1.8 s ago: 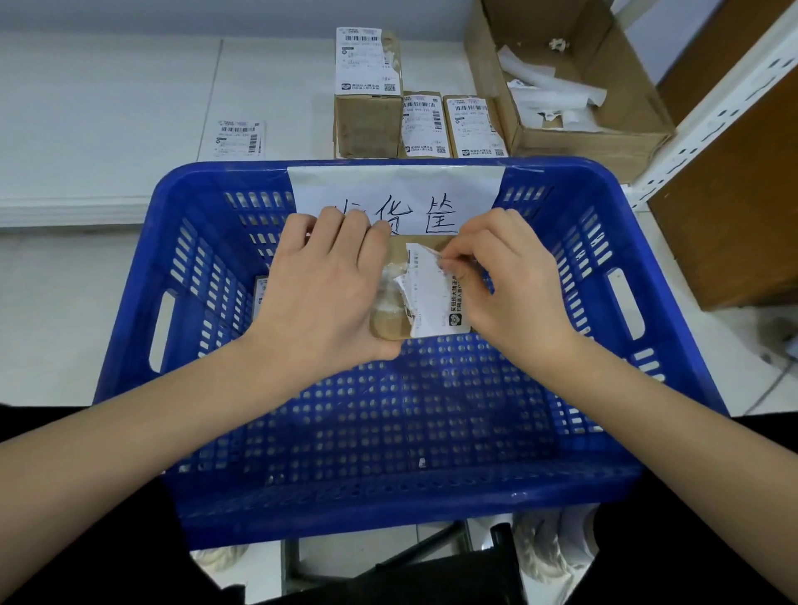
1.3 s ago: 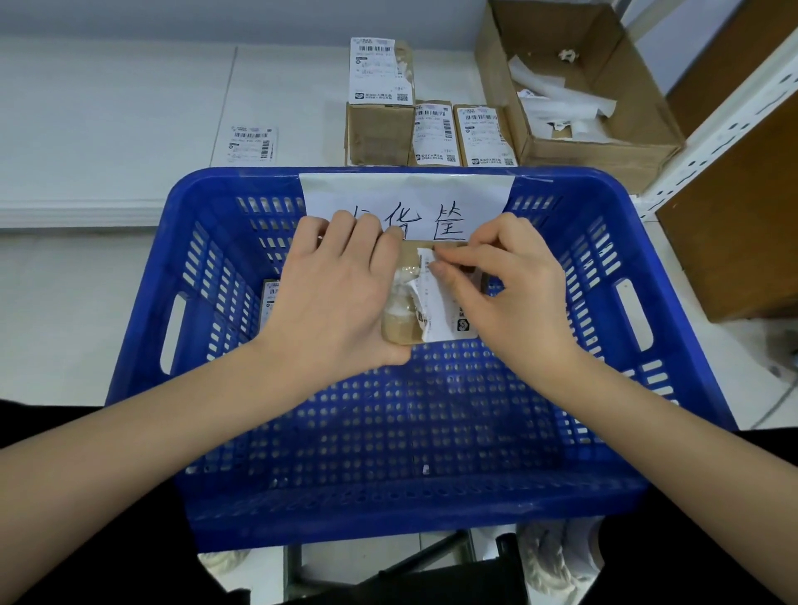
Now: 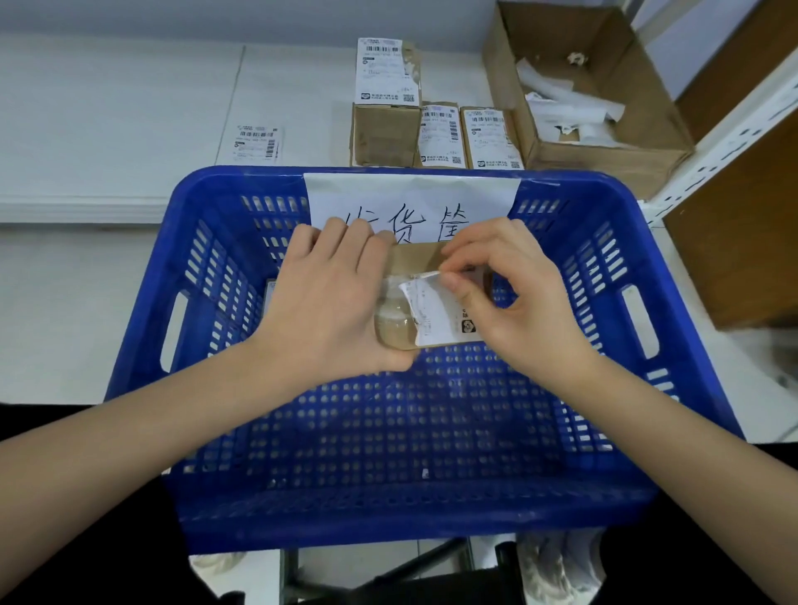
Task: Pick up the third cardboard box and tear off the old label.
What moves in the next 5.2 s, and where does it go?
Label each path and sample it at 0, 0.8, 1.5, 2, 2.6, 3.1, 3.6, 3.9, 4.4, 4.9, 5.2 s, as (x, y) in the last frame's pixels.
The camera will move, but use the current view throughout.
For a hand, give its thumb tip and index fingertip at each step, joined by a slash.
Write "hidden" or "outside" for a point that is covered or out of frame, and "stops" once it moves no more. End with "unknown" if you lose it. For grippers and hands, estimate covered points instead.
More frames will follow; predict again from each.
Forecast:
torn white shipping label: (438, 309) (444, 280) (440, 293) (439, 289) (430, 297) (429, 284) (422, 286) (425, 288) (440, 301) (435, 289) (425, 292)
left hand: (407, 346)/(365, 257) (413, 333)/(362, 248) (395, 344)/(355, 256) (389, 341)/(351, 252) (390, 359)/(355, 271) (386, 339)/(349, 267) (389, 354)/(362, 286) (394, 355)/(358, 284) (404, 353)/(373, 261) (391, 362)/(363, 275) (384, 362)/(354, 279)
right hand: (444, 270)/(443, 265) (473, 256)/(474, 246) (470, 266)/(473, 271) (460, 271)/(473, 260) (463, 279)/(473, 273) (472, 264)/(484, 272) (387, 318)/(418, 309) (417, 297)/(434, 316) (436, 296)/(451, 318) (437, 292)/(455, 310) (427, 300)/(424, 316)

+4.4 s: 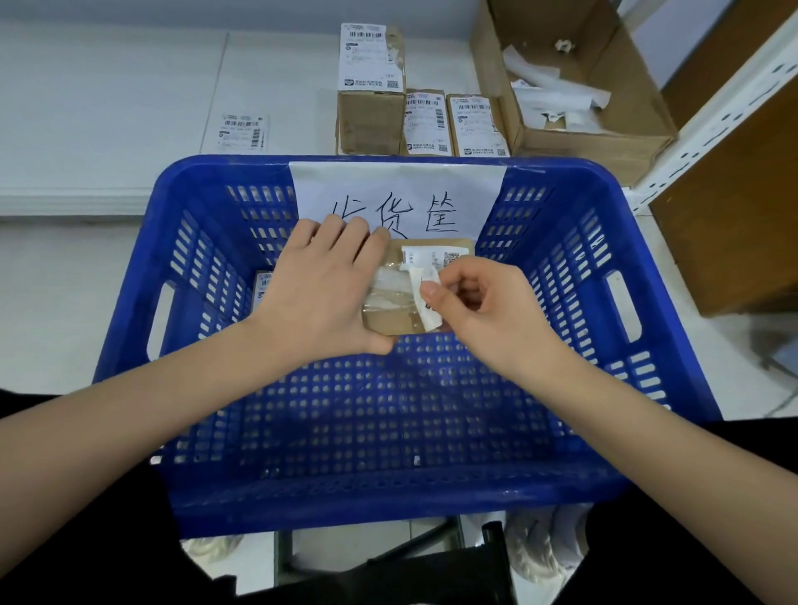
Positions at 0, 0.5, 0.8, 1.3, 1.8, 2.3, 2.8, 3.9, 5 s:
torn white shipping label: (424, 286) (419, 274) (409, 277) (411, 281) (429, 301) (424, 305) (429, 315) (417, 280) (410, 289)
left hand: (390, 338)/(358, 247) (377, 347)/(349, 262) (370, 347)/(339, 265) (372, 349)/(347, 259) (373, 365)/(357, 259) (371, 363)/(350, 259) (382, 364)/(359, 265) (380, 336)/(342, 246) (366, 356)/(345, 247)
right hand: (420, 281)/(435, 302) (421, 277)/(440, 294) (411, 285)/(409, 301) (392, 295)/(413, 305) (426, 275)/(433, 242) (440, 272)/(444, 279) (459, 281)/(450, 294) (448, 261)/(451, 266) (449, 282)/(447, 289)

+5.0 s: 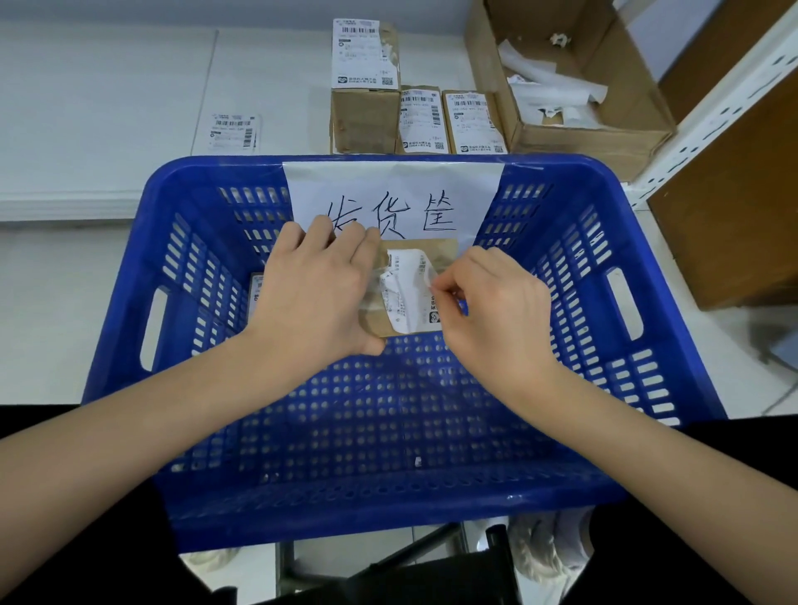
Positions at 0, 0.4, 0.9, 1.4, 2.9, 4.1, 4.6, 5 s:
small taped cardboard box: (372, 289) (371, 291) (367, 270) (364, 277) (365, 271) (361, 277) stops
torn white shipping label: (409, 292) (406, 294) (414, 270) (406, 279) (403, 270) (397, 285) (396, 289) (396, 292)
left hand: (365, 360)/(341, 249) (364, 363)/(341, 257) (374, 321)/(345, 231) (370, 343)/(347, 235) (367, 326)/(346, 225) (364, 338)/(341, 235) (369, 339)/(341, 244) (370, 344)/(341, 247)
right hand: (449, 284)/(446, 291) (444, 286)/(442, 297) (433, 262)/(443, 254) (437, 274)/(433, 281) (406, 274)/(414, 255) (425, 279)/(425, 290) (422, 288)/(422, 301) (430, 305)/(423, 310)

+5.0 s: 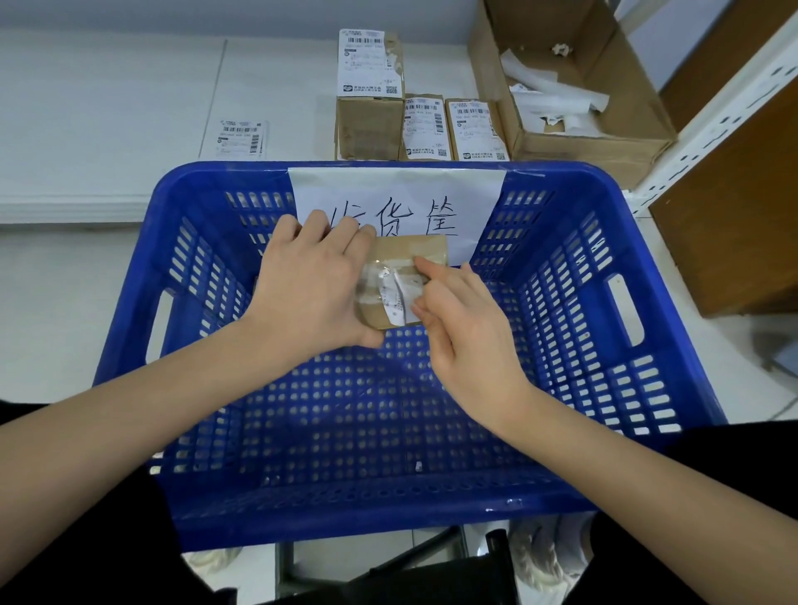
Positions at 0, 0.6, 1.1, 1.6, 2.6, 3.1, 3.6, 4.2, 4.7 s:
small taped cardboard box: (364, 283) (368, 277) (370, 285) (373, 291) (378, 295) (375, 298) (362, 275) (371, 282) (364, 279)
torn white shipping label: (399, 296) (412, 267) (404, 272) (410, 273) (430, 267) (411, 272) (423, 268) (427, 267) (409, 250)
left hand: (372, 347)/(345, 252) (396, 327)/(360, 226) (405, 325)/(363, 236) (402, 331)/(367, 238) (406, 332)/(377, 237) (393, 334)/(367, 248) (371, 330)/(335, 237) (380, 338)/(347, 248) (372, 336)/(336, 253)
right hand: (432, 309)/(425, 314) (421, 273)/(427, 222) (388, 302)/(409, 294) (398, 284)/(407, 295) (431, 281)/(442, 289) (395, 289)/(411, 293) (427, 267)/(430, 287) (435, 265)/(445, 288) (402, 274)/(407, 277)

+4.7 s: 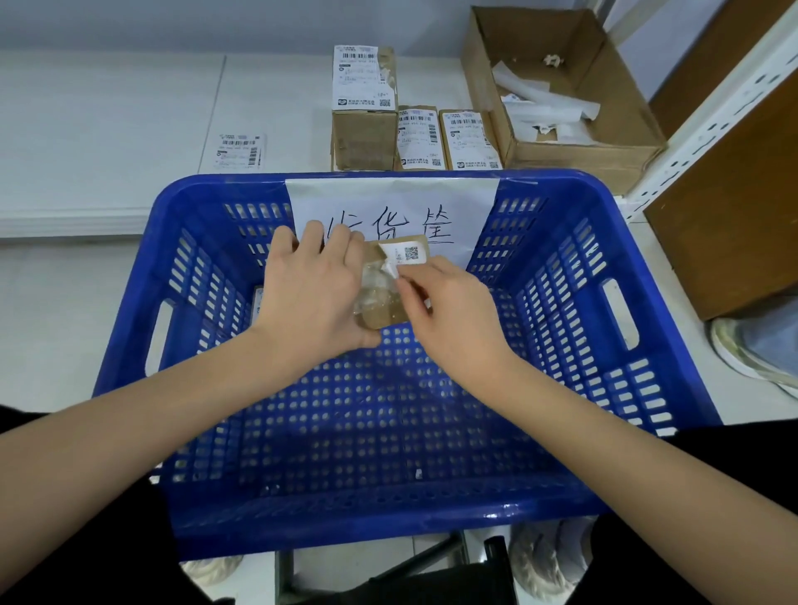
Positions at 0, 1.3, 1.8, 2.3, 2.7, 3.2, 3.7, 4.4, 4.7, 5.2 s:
small taped cardboard box: (359, 287) (377, 288) (400, 289) (400, 288) (381, 284) (400, 280) (397, 278) (382, 286) (382, 287) (375, 282)
torn white shipping label: (403, 258) (432, 271) (472, 282) (473, 278) (464, 282) (487, 268) (481, 271) (469, 287) (464, 291) (459, 285)
left hand: (367, 343)/(332, 262) (390, 355)/(372, 242) (428, 341)/(428, 210) (428, 331)/(429, 209) (387, 352)/(390, 223) (413, 338)/(433, 216) (404, 344)/(437, 262) (380, 339)/(421, 272) (379, 342)/(417, 282) (373, 332)/(415, 270)
right hand: (396, 282)/(401, 285) (425, 270)/(439, 293) (469, 264)/(473, 282) (478, 262)/(487, 281) (468, 267)/(460, 286) (492, 261)/(478, 265) (492, 253)/(482, 260) (471, 250)/(467, 258) (464, 257)/(467, 267) (461, 251)/(460, 261)

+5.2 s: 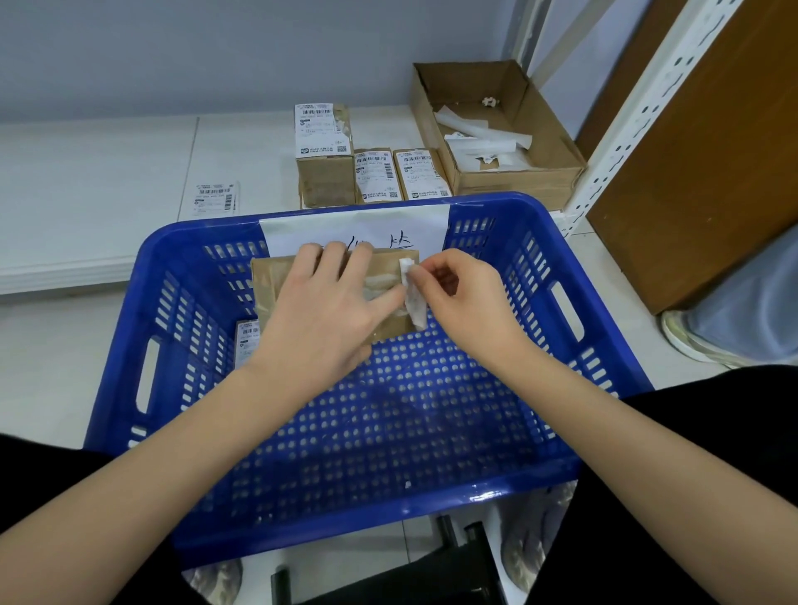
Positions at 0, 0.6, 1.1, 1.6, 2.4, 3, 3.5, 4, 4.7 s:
small taped cardboard box: (342, 298) (353, 298) (337, 297) (348, 299) (340, 304) (340, 293) (340, 307) (344, 317) (339, 294)
torn white shipping label: (413, 293) (417, 275) (393, 263) (416, 278) (416, 288) (432, 273) (400, 288) (407, 295) (397, 268)
left hand: (344, 342)/(374, 284) (376, 348)/(379, 280) (359, 347)/(360, 285) (368, 349)/(382, 285) (359, 362)/(370, 292) (357, 351)/(363, 279) (358, 366)/(360, 293) (354, 373)/(364, 308) (355, 342)/(356, 267)
right hand: (411, 264)/(412, 273) (428, 266)/(425, 279) (400, 278)/(403, 279) (413, 285)/(422, 290) (410, 274)/(416, 282) (429, 266)/(429, 270) (403, 284)/(400, 281) (407, 287)/(413, 293) (392, 279)/(394, 260)

